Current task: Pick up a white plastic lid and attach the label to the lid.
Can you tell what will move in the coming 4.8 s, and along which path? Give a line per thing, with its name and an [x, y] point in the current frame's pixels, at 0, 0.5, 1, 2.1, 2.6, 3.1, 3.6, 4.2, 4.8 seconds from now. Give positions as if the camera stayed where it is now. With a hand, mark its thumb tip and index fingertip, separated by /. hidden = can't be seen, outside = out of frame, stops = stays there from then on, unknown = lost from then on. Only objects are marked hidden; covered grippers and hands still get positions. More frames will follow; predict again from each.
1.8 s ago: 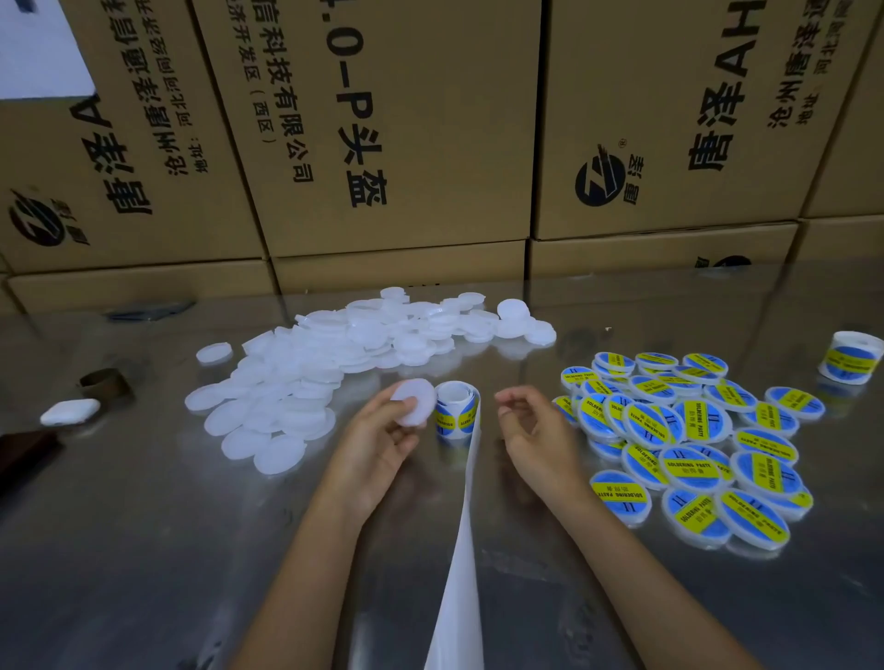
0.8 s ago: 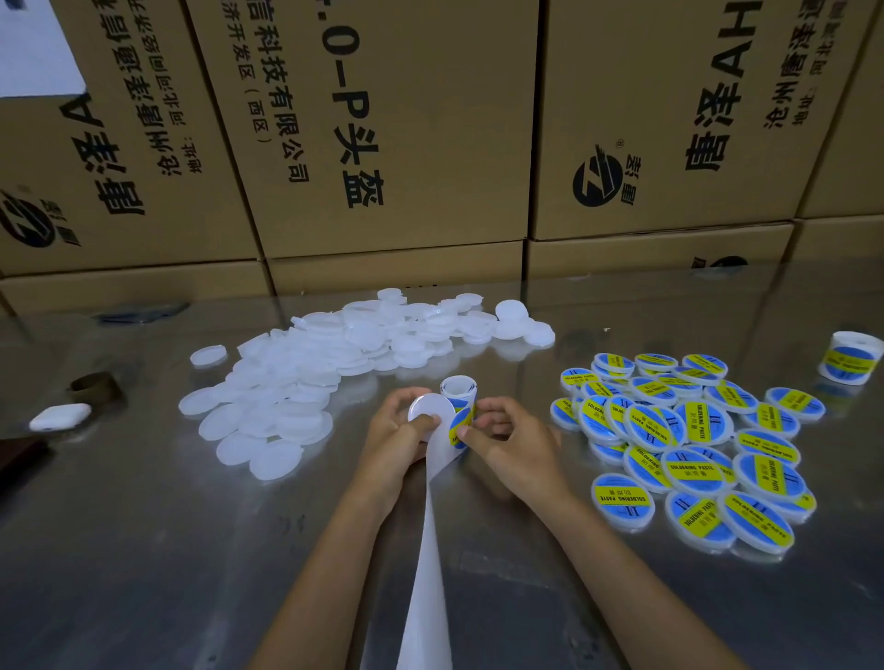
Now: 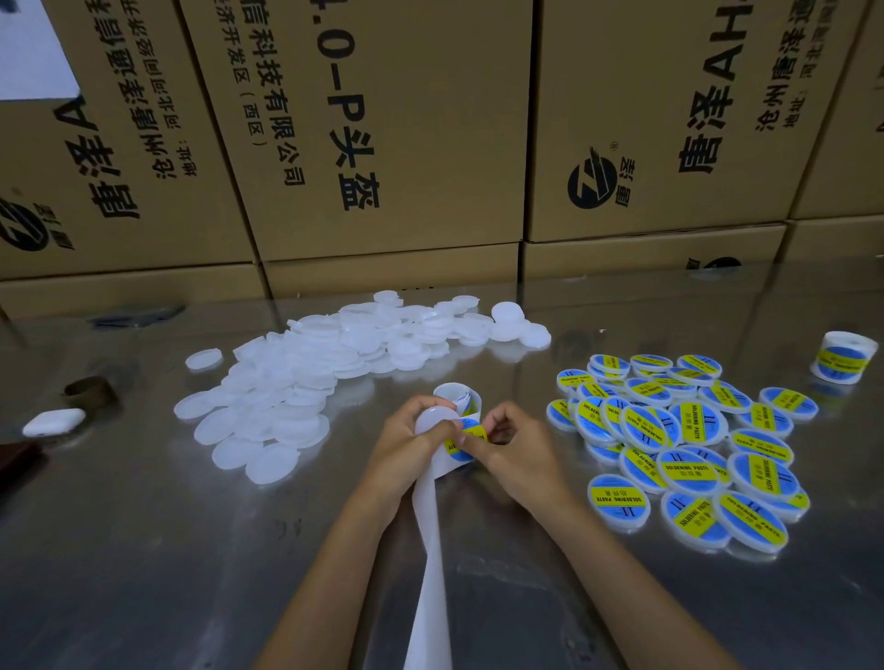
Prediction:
white plastic lid: [437, 423] [431, 421] [411, 394] [477, 393] [489, 395] [498, 411] [475, 391] [483, 416] [469, 417]
round blue and yellow label: [466, 438] [447, 460] [490, 409] [482, 397] [489, 395] [498, 411] [475, 391] [483, 416] [469, 417]
left hand: [457, 425]/[457, 414] [450, 425]/[450, 418] [398, 391]/[412, 366] [466, 387]/[485, 362] [469, 386]/[490, 364] [489, 420]/[487, 370] [470, 390]/[457, 375] [469, 391]/[465, 396] [464, 387]/[459, 393]
right hand: [451, 435]/[482, 437] [447, 462]/[466, 460] [485, 413]/[502, 410] [478, 396]/[506, 400] [472, 402]/[500, 415] [526, 374]/[527, 416] [458, 414]/[470, 413] [500, 390]/[521, 436] [462, 423]/[475, 430]

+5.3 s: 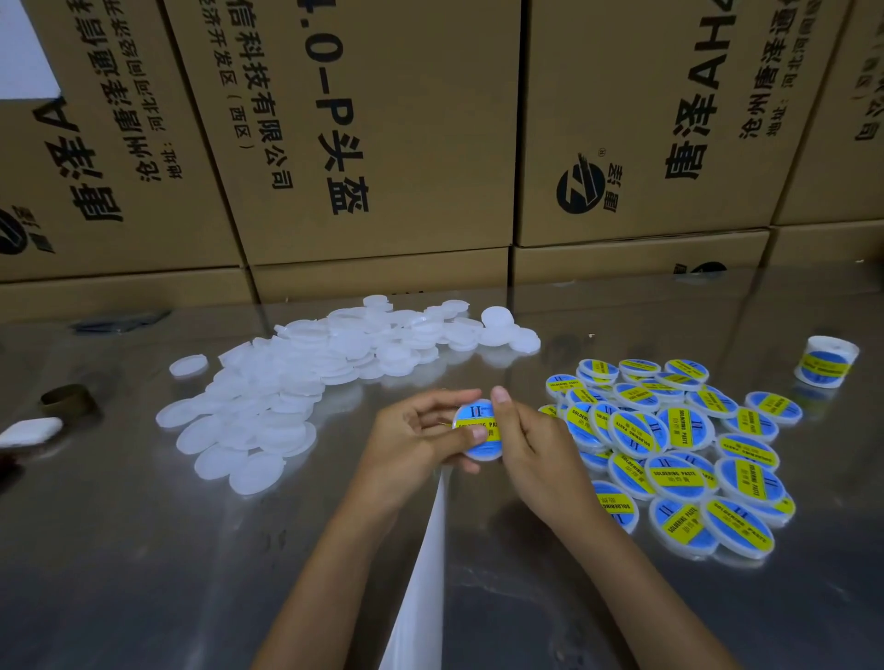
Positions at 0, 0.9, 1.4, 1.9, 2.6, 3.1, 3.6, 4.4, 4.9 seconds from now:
white plastic lid: [479, 430] [471, 410] [491, 392] [607, 402] stops
white plastic lid: hidden hidden hidden hidden hidden [378, 363] [395, 401] [429, 431] [442, 418]
round blue and yellow label: [479, 430] [471, 410] [491, 392] [607, 402] stops
left hand: [482, 431]/[477, 392] [461, 430]/[471, 376] [459, 414]/[466, 375] [393, 418]/[410, 391] [380, 370]/[376, 355] [380, 359]/[382, 348] [385, 391]/[409, 389] [418, 430]/[433, 430] [431, 421]/[439, 422]
right hand: [493, 393]/[490, 442] [479, 406]/[484, 454] [495, 392]/[484, 437] [569, 398]/[552, 404] [497, 416]/[491, 420] [492, 413]/[486, 408] [475, 426]/[470, 387] [447, 448]/[465, 424] [454, 445]/[485, 447]

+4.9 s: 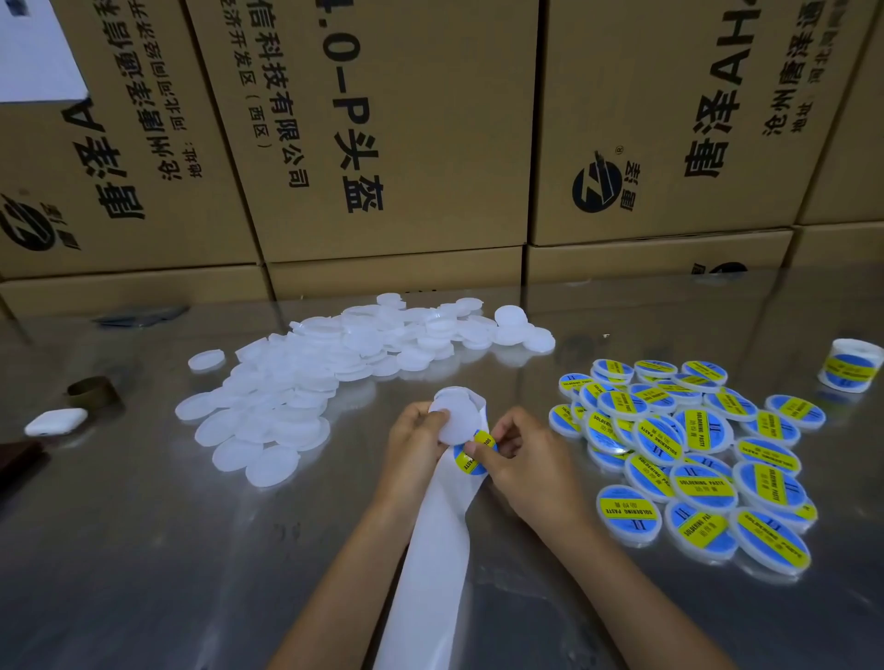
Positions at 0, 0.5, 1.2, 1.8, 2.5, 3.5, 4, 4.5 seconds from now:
white plastic lid: [454, 416] [447, 408] [446, 411] [452, 398] [487, 406] [489, 400] [498, 422] [466, 419]
label roll with trailing backing strip: [468, 410] [457, 424] [450, 430] hidden hidden hidden hidden hidden
round blue and yellow label: [475, 453] [468, 458] [466, 452] [498, 406] [495, 410] [489, 400] [498, 422] [466, 419]
left hand: [444, 418]/[452, 419] [439, 409]/[445, 408] [438, 411]/[439, 406] [443, 397]/[448, 383] [467, 405]/[481, 375] [465, 403]/[479, 371] [499, 443]/[490, 384] [454, 388]/[449, 401]
right hand: [467, 443]/[498, 446] [463, 451]/[488, 445] [468, 453]/[483, 449] [492, 408]/[512, 398] [483, 410]/[512, 404] [473, 400]/[488, 415] [515, 384]/[515, 427] [455, 428]/[465, 395]

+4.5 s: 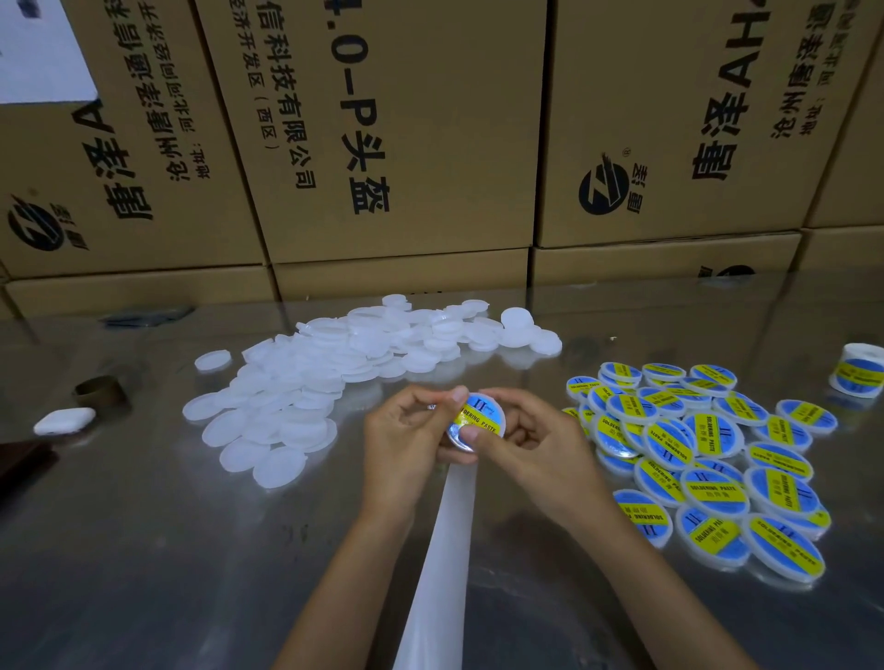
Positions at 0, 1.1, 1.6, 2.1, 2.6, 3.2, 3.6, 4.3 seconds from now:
white plastic lid: [475, 421] [479, 430] [477, 433] [487, 407] [475, 403] [617, 392] [624, 398] [624, 398]
round blue and yellow label: [475, 421] [479, 430] [477, 433] [487, 407] [475, 403] [617, 392] [624, 398] [624, 398]
left hand: [463, 390]/[458, 403] [476, 402]/[467, 407] [476, 413]/[463, 409] [475, 410]/[458, 391] [467, 404]/[462, 373] [411, 408]/[428, 392] [391, 424]/[404, 408] [437, 361]/[400, 349]
right hand: [464, 430]/[474, 398] [490, 407]/[482, 407] [476, 415]/[469, 406] [488, 411]/[490, 421] [473, 417]/[482, 461] [592, 395]/[580, 403] [552, 414]/[547, 410] [504, 418]/[502, 421]

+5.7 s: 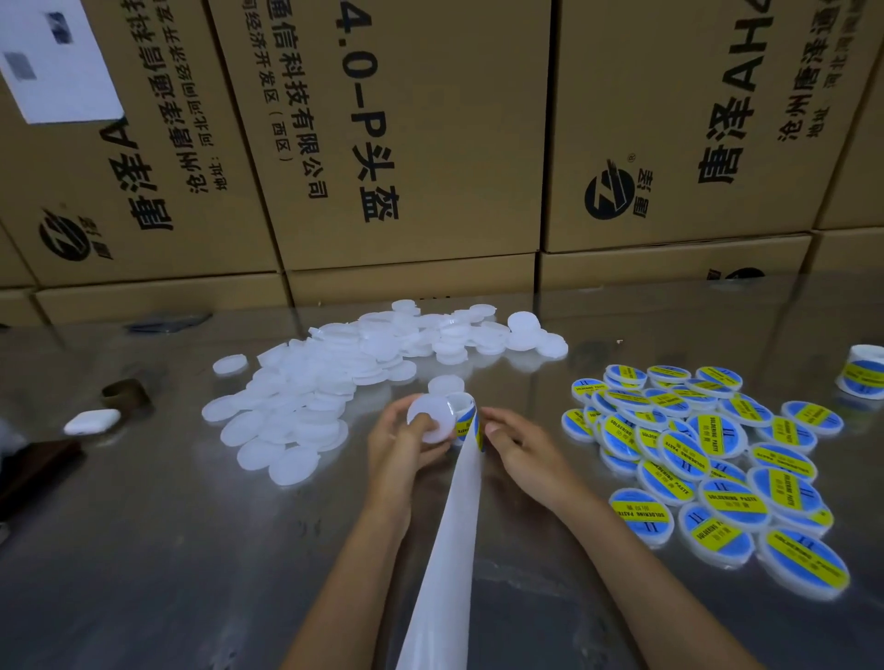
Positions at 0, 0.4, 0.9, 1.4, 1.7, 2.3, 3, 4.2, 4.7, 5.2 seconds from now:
white plastic lid: [430, 417] [451, 417] [465, 408] [467, 413] [459, 406] [494, 402] [505, 406] [506, 426] [488, 422] [502, 421]
round blue and yellow label: [479, 432] [479, 446] [483, 453] [476, 460] [500, 450] [506, 414] [511, 412] [506, 426] [488, 422] [502, 421]
left hand: [429, 427]/[431, 404] [450, 428]/[456, 403] [469, 416]/[459, 388] [474, 423]/[461, 395] [466, 418]/[453, 387] [473, 405]/[498, 376] [489, 405]/[508, 376] [511, 438]/[507, 398] [480, 383]/[487, 395] [501, 428]/[501, 383]
right hand: [489, 426]/[477, 411] [478, 439]/[478, 425] [477, 443]/[500, 447] [491, 463]/[489, 457] [503, 447]/[514, 445] [496, 411]/[524, 405] [500, 406]/[529, 405] [534, 385]/[525, 421] [469, 437]/[512, 449] [521, 395]/[541, 450]

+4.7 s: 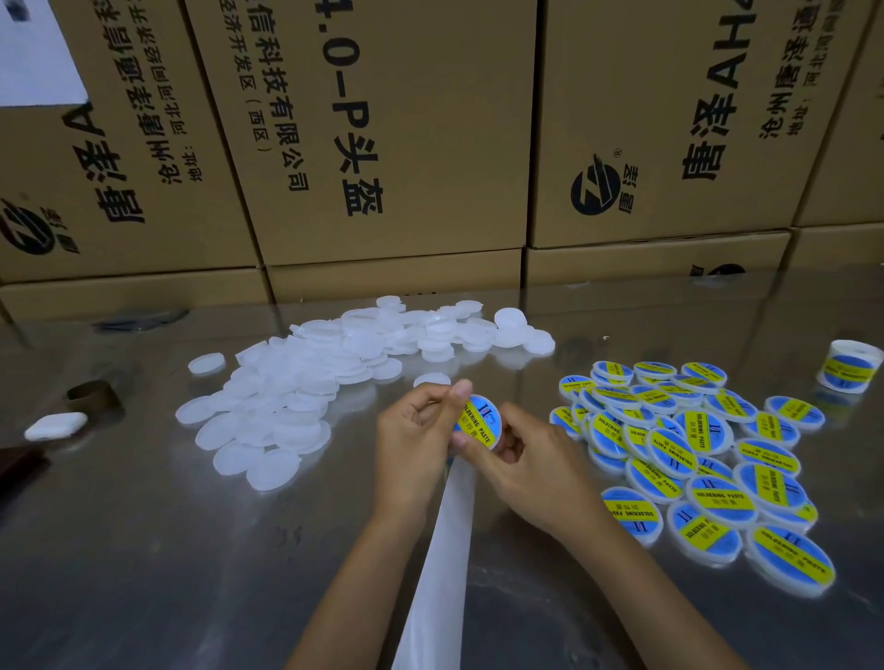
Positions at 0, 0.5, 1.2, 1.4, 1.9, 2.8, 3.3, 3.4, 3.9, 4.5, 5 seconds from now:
white plastic lid: [475, 423] [490, 421] [483, 431] [490, 423] [472, 421] [616, 392] stops
white plastic lid: [432, 381] [432, 381] [432, 381] [432, 381] [432, 381] [432, 381] [432, 381] [432, 381] [441, 385] [438, 391] [443, 405]
label roll with trailing backing strip: hidden hidden hidden hidden hidden [451, 425] [466, 424] [474, 425] stops
round blue and yellow label: [475, 423] [490, 421] [483, 431] [490, 423] [472, 421] [616, 392] stops
left hand: [467, 382]/[474, 395] [488, 429]/[488, 382] [468, 395]/[475, 406] [492, 425]/[490, 392] [472, 409]/[455, 402] [398, 405]/[414, 390] [426, 433]/[438, 407] [421, 433]/[439, 402] [430, 397]/[435, 392] [407, 392]/[413, 384] [435, 400]/[439, 395]
right hand: [455, 439]/[499, 450] [509, 395]/[530, 451] [478, 419]/[504, 448] [501, 397]/[517, 451] [474, 414]/[510, 452] [597, 398]/[575, 400] [555, 416]/[543, 415] [552, 417]/[541, 417] [545, 413]/[530, 415] [505, 397]/[510, 406] [537, 400]/[515, 389]

